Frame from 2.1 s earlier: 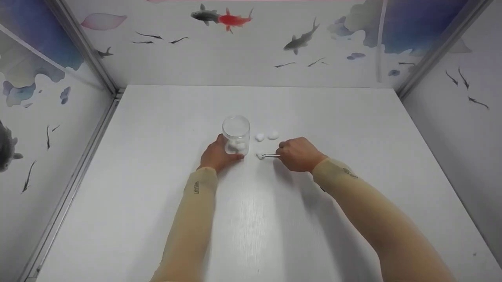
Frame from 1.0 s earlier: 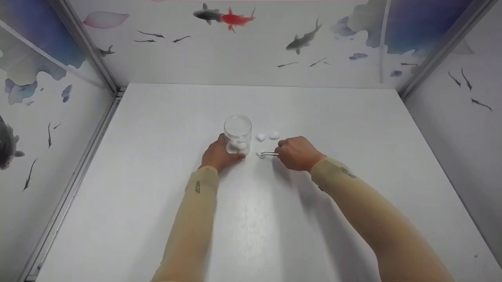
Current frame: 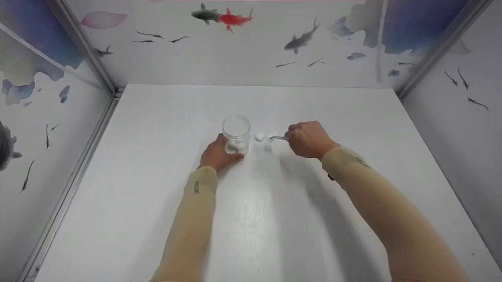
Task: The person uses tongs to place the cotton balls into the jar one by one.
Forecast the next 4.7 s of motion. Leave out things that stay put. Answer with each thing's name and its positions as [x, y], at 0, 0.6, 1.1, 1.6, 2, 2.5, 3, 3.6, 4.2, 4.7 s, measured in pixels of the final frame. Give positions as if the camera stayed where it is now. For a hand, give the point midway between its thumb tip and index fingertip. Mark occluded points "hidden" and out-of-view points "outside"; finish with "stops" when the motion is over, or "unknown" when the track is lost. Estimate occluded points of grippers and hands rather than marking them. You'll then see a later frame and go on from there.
metal tweezers: [280, 138] [272, 117] [254, 123] [253, 125] [266, 121] [279, 125] [286, 132] stops
white cotton ball: [270, 136] [261, 115] [243, 121] hidden hidden hidden hidden hidden hidden hidden
right hand: [291, 140] [285, 121] [268, 125] [267, 127] [279, 125] [292, 129] [299, 135] stops

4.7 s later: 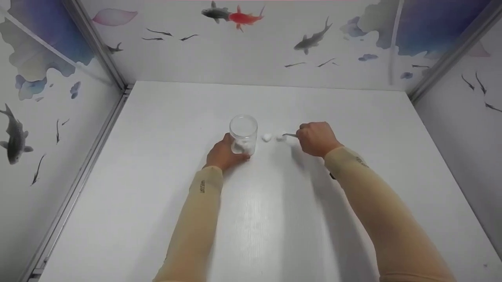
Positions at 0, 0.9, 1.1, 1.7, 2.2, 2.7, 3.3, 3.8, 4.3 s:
metal tweezers: [291, 135] [291, 129] [289, 126] [269, 118] [260, 125] [262, 124] [286, 125] [288, 132] [287, 135]
white cotton ball: [281, 137] [283, 127] [280, 124] [257, 117] [249, 124] hidden hidden hidden hidden
right hand: [304, 139] [304, 132] [303, 130] [283, 123] [274, 128] [276, 127] [299, 129] [301, 136] [299, 139]

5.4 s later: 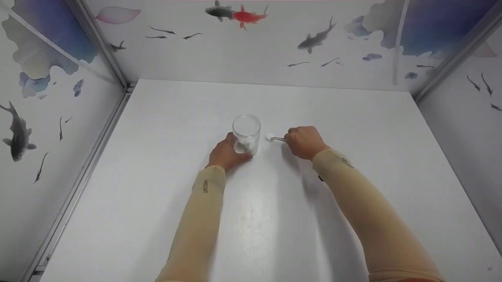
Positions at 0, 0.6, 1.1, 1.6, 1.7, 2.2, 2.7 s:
metal tweezers: [279, 139] [289, 133] [292, 127] [274, 120] [270, 121] [264, 124] [292, 124]
white cotton ball: [270, 137] [278, 132] [282, 124] [262, 116] [258, 118] hidden hidden
right hand: [291, 142] [302, 138] [306, 131] [290, 123] [285, 124] [278, 127] [304, 131]

